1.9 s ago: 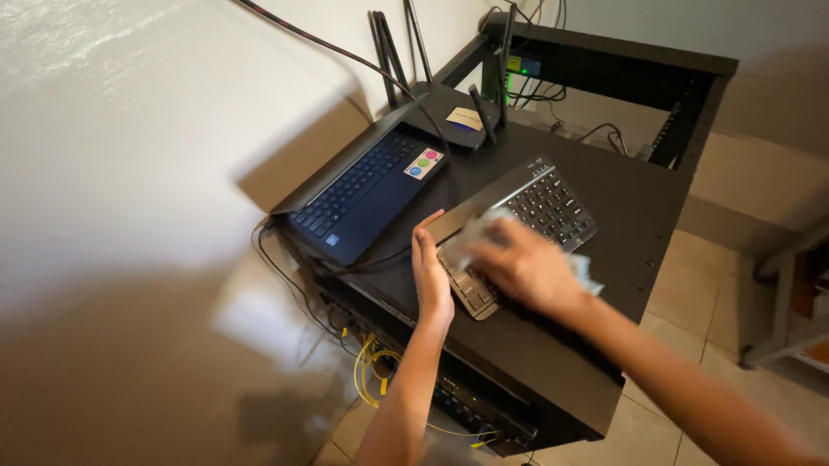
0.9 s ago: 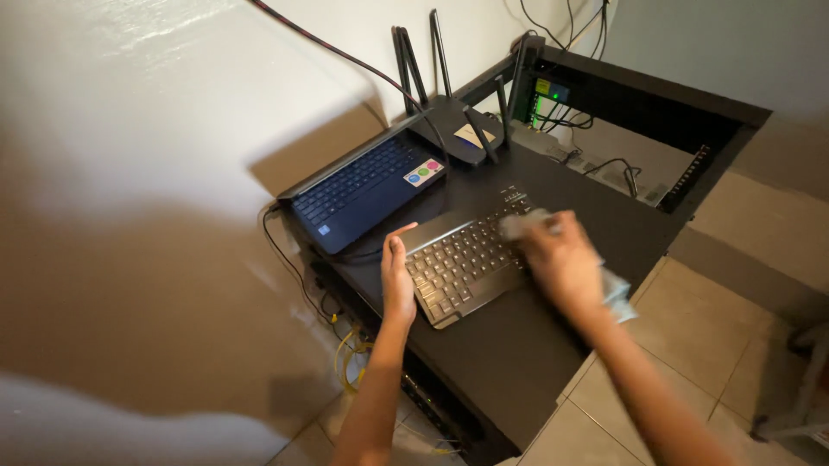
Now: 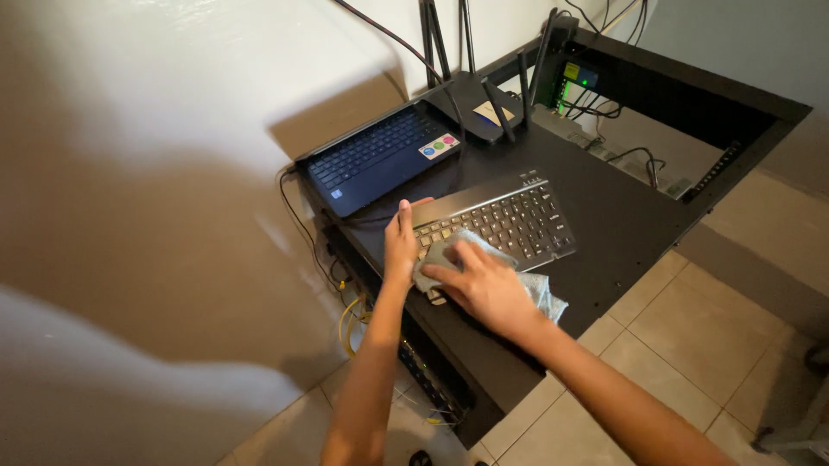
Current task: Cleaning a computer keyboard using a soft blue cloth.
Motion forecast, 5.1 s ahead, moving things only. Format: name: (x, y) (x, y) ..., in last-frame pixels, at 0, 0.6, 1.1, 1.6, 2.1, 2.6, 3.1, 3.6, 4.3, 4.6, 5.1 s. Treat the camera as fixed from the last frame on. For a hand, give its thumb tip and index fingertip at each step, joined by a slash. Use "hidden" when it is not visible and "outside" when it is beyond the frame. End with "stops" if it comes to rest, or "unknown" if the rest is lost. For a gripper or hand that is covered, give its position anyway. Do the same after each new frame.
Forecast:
light blue cleaning cloth: (488, 272) (515, 272) (588, 263) (561, 267) (503, 292) (579, 270) (593, 263) (505, 279) (501, 249) (550, 226) (551, 218)
right hand: (452, 283)/(435, 263) (476, 276)/(464, 256) (543, 250)/(537, 230) (521, 269)/(506, 246) (464, 299)/(449, 279) (544, 259)/(536, 238) (549, 261)/(538, 234) (474, 291)/(460, 263) (480, 259)/(467, 222) (527, 219)/(528, 192) (526, 208)/(526, 187)

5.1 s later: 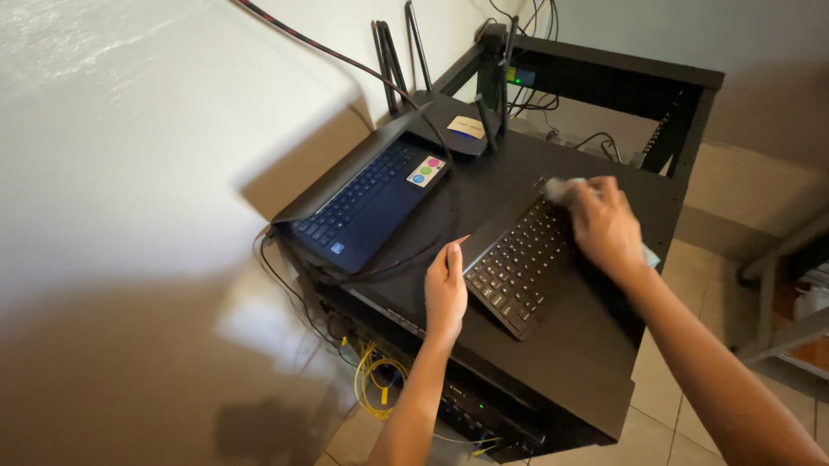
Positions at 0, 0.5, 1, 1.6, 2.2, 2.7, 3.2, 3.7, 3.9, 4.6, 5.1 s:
light blue cleaning cloth: (596, 217) (553, 225) (538, 275) (543, 307) (559, 310) (590, 287) (649, 250) (621, 271) (650, 245) (646, 243) (634, 218)
left hand: (453, 244)/(467, 238) (455, 244)/(465, 240) (451, 243)/(468, 238) (453, 244)/(469, 237) (454, 242)/(470, 237) (451, 241)/(466, 238) (453, 240)/(471, 240) (448, 240)/(461, 245) (450, 240)/(462, 244) (464, 237)/(464, 249) (469, 242)/(466, 246)
right hand: (566, 214)/(561, 194) (531, 223)/(517, 203) (512, 282)/(493, 253) (518, 327)/(488, 298) (549, 336)/(508, 309) (574, 299)/(547, 275) (633, 266)/(599, 248) (600, 295)/(567, 285) (616, 265)/(591, 236) (595, 253)/(585, 228) (587, 220)/(576, 196)

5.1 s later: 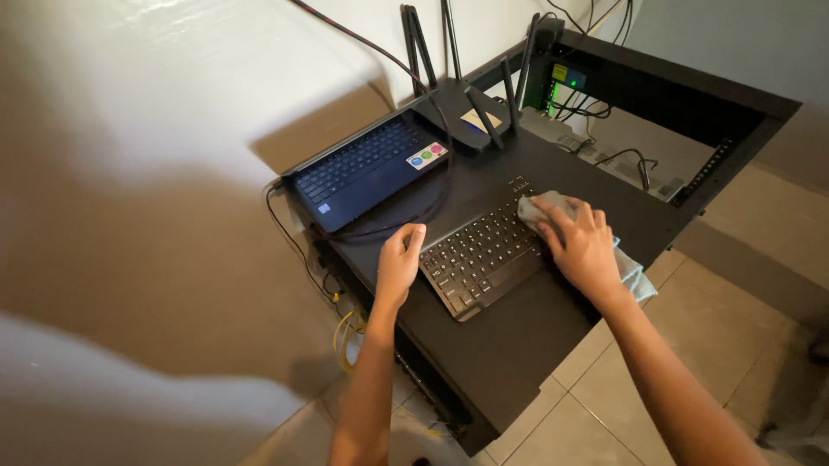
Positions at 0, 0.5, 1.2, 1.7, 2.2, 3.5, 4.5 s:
light blue cleaning cloth: (583, 238) (521, 260) (569, 252) (516, 263) (497, 266) (549, 225) (532, 287)
right hand: (537, 230)/(531, 203) (477, 271)/(457, 247) (524, 254)/(516, 233) (477, 266)/(461, 242) (464, 264)/(445, 234) (514, 218)/(495, 200) (499, 285)/(478, 256)

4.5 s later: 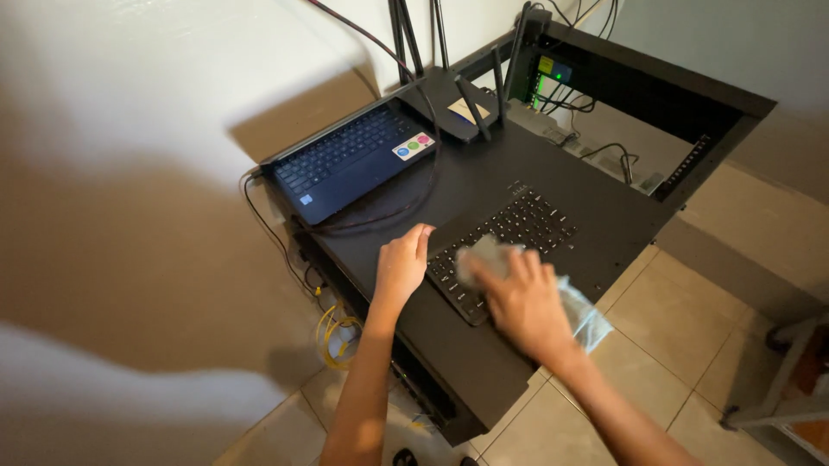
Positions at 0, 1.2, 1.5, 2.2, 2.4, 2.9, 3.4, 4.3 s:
small black wireless keyboard: (499, 254) (490, 252) (488, 255) (477, 248) (473, 252) stops
light blue cleaning cloth: (531, 287) (563, 252) (504, 280) (492, 275) (560, 251) (511, 264) (479, 263) (493, 243)
right hand: (496, 286)/(475, 256) (521, 244)/(511, 217) (472, 285)/(455, 256) (463, 282)/(448, 255) (524, 238)/(519, 209) (479, 257)/(472, 229) (448, 255)/(432, 221) (462, 233)/(445, 202)

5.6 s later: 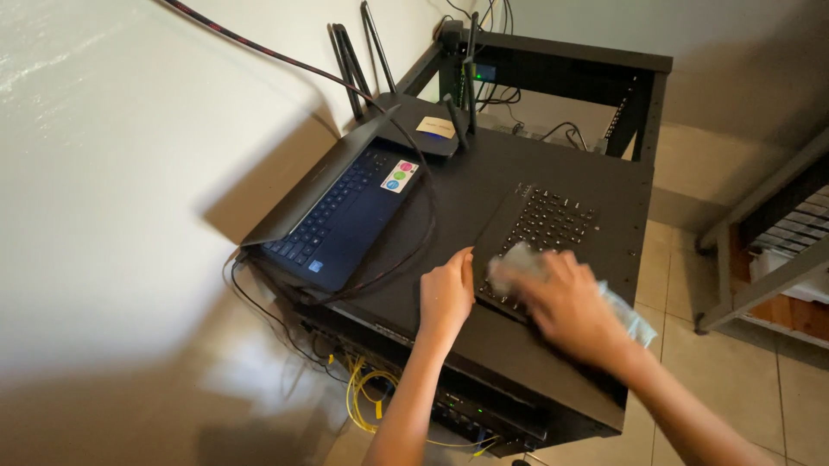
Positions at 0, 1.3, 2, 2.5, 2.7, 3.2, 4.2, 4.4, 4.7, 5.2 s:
small black wireless keyboard: (535, 256) (549, 261) (552, 260) (555, 259) (561, 258) (562, 258) (557, 257) stops
light blue cleaning cloth: (567, 291) (584, 280) (564, 250) (582, 224) (590, 283) (589, 272) (657, 233) (650, 253) (658, 269) (638, 295)
left hand: (468, 255)/(471, 251) (477, 255)/(477, 251) (484, 256)/(482, 252) (486, 254)/(484, 250) (485, 253)/(486, 251) (490, 252)/(490, 251) stops
right hand: (533, 296)/(506, 270) (552, 285)/(524, 259) (524, 263)/(498, 240) (550, 231)/(527, 212) (547, 299)/(523, 275) (552, 288)/(530, 267) (616, 244)/(596, 225) (610, 255)/(590, 234) (614, 288)/(592, 271) (604, 309)/(575, 287)

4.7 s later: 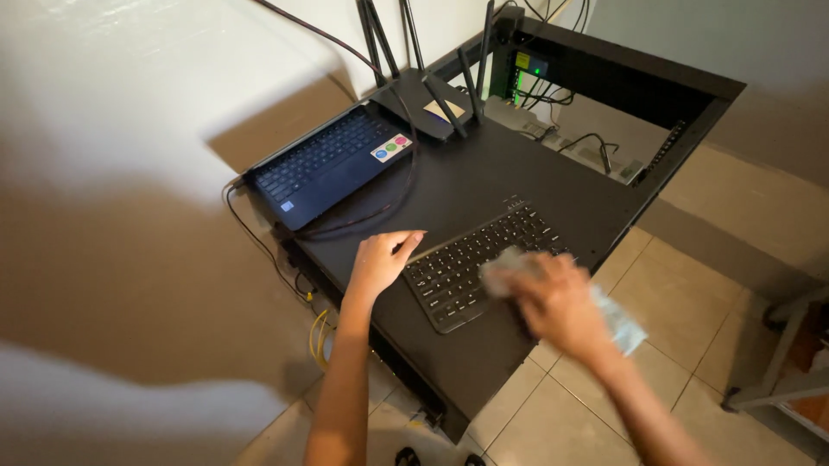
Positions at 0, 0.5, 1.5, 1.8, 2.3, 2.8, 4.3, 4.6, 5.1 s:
light blue cleaning cloth: (561, 296) (528, 315) (579, 264) (492, 286) (517, 264) (574, 257) (562, 271) (510, 303) (523, 299)
right hand: (514, 302)/(495, 279) (493, 318)/(467, 288) (533, 250)/(517, 228) (454, 287)/(428, 266) (485, 257)/(462, 233) (532, 243)/(516, 222) (523, 270)/(502, 238) (478, 314)/(445, 293) (489, 302)/(458, 275)

